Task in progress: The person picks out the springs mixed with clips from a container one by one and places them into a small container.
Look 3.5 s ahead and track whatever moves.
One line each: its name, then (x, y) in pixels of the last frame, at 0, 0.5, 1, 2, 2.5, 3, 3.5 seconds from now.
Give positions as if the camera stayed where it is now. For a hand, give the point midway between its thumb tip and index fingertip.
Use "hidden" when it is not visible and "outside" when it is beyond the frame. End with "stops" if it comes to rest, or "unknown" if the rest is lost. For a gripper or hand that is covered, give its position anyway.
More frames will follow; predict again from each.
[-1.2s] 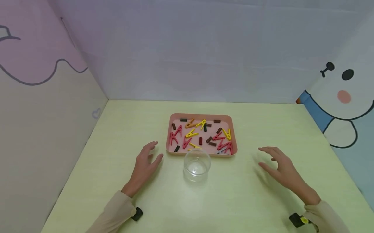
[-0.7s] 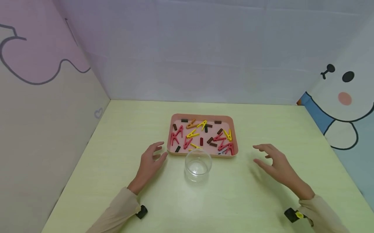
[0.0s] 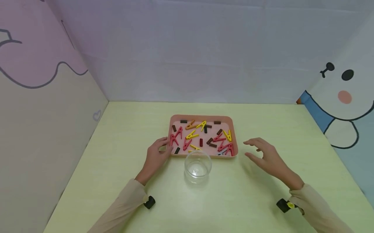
right hand: (244, 149) (238, 146) (231, 145) (217, 142) (210, 140) (204, 140) (201, 141)

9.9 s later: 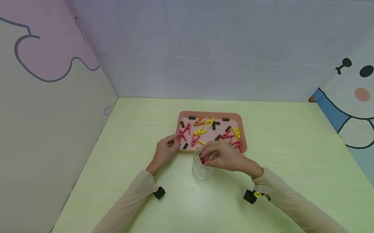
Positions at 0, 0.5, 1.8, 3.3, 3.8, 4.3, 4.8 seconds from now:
right hand: (201, 163) (200, 160) (204, 143) (213, 135) (214, 134) stops

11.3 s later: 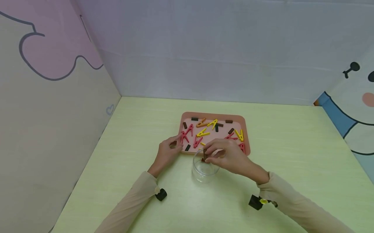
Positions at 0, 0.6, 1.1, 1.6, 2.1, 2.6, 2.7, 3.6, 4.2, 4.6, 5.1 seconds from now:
dark brown spring: (205, 154) (202, 160) (200, 163) (199, 171) (199, 179) stops
right hand: (204, 159) (200, 164) (198, 165) (198, 163) (204, 154) (209, 147) (210, 146) (216, 140) (219, 140) stops

